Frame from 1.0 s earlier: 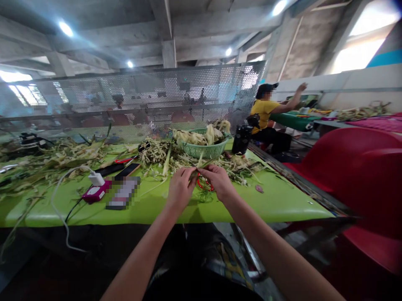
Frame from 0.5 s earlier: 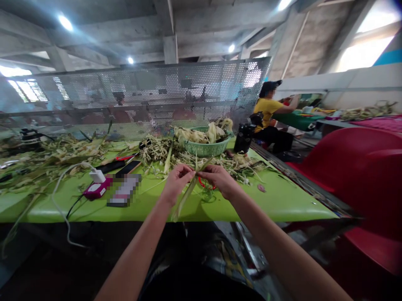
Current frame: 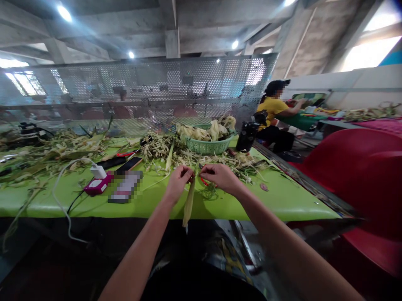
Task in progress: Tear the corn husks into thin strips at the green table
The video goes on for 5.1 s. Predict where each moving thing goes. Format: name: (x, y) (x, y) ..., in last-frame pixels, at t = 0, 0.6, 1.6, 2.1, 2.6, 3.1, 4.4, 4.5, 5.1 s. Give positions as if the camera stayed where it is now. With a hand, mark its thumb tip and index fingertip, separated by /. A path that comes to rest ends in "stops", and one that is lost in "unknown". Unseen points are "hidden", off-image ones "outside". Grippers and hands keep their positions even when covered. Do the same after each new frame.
long pale green corn husk: (190, 199) (192, 203) (195, 201) (190, 201) (188, 203) (192, 202) (201, 202) (199, 204) (198, 204)
left hand: (193, 170)/(193, 173) (199, 177)/(197, 177) (196, 177)/(195, 174) (192, 175)/(197, 172) (194, 174)/(196, 173) (192, 174)/(192, 173) (193, 174)/(192, 174) stops
right hand: (200, 175)/(201, 178) (203, 171)/(198, 168) (200, 177)/(197, 175) (198, 174)/(197, 173) (197, 176)/(197, 174) (202, 174)/(203, 172) (199, 173)/(200, 174) (198, 172)/(200, 173) (207, 169)/(204, 168)

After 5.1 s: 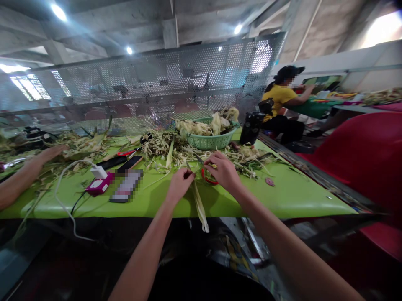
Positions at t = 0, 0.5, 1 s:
right hand: (207, 166)/(204, 165) (198, 179)/(193, 170) (197, 174)/(197, 174)

